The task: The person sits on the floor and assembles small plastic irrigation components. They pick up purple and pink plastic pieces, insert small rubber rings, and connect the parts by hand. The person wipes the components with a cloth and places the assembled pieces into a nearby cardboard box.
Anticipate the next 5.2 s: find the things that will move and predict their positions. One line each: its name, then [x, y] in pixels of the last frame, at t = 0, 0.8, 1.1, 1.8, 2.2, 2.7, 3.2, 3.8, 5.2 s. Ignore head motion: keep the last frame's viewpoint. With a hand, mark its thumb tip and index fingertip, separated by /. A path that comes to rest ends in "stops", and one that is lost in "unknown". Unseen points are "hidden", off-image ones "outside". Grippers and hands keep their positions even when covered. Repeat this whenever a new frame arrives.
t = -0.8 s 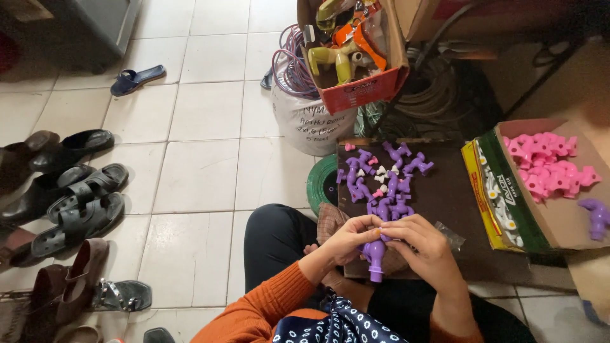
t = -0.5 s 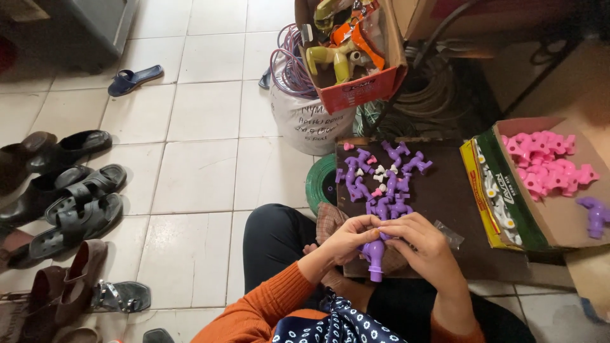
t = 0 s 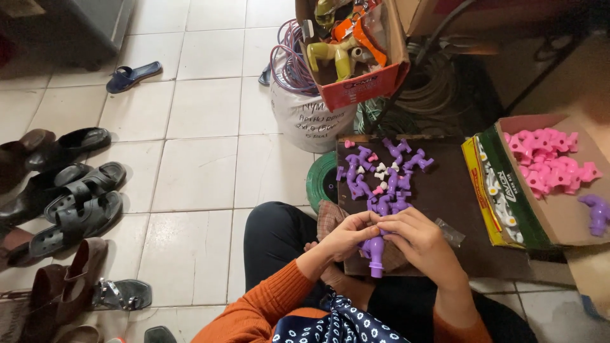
purple plastic faucet: [376, 248] [375, 246] [374, 245] [371, 243] [372, 242] [374, 241] [375, 236] [376, 230] [381, 230]
left hand: [379, 228]/[383, 226] [377, 228]/[379, 223] [377, 227]/[377, 224] [376, 226]/[376, 221] [377, 227]/[378, 217] [378, 226]/[378, 216] [379, 225]/[380, 213] [376, 215]/[376, 207] [381, 216]/[383, 204]
right hand: [384, 236]/[378, 226] [383, 240]/[381, 220] [383, 239]/[380, 220] [379, 239]/[378, 217] [377, 228]/[377, 216] [386, 229]/[383, 216] [379, 226]/[379, 207] [378, 217]/[381, 203] [386, 213]/[388, 205]

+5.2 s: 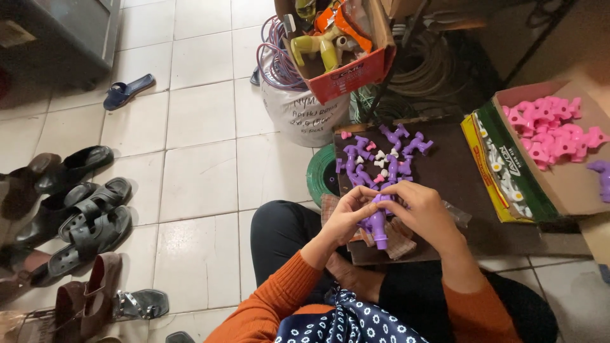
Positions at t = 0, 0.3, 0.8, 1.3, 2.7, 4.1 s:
purple plastic faucet: [377, 220] [376, 219] [376, 220] [376, 219] [378, 216] [361, 192]
left hand: [377, 205]/[378, 193] [374, 202]/[375, 192] [374, 203]/[372, 192] [373, 202]/[371, 194] [376, 204]/[377, 201] [364, 190]/[356, 186]
right hand: [380, 202]/[381, 195] [378, 204]/[379, 194] [377, 206]/[375, 194] [376, 206]/[375, 194] [376, 191]/[384, 194] [365, 194]/[368, 172]

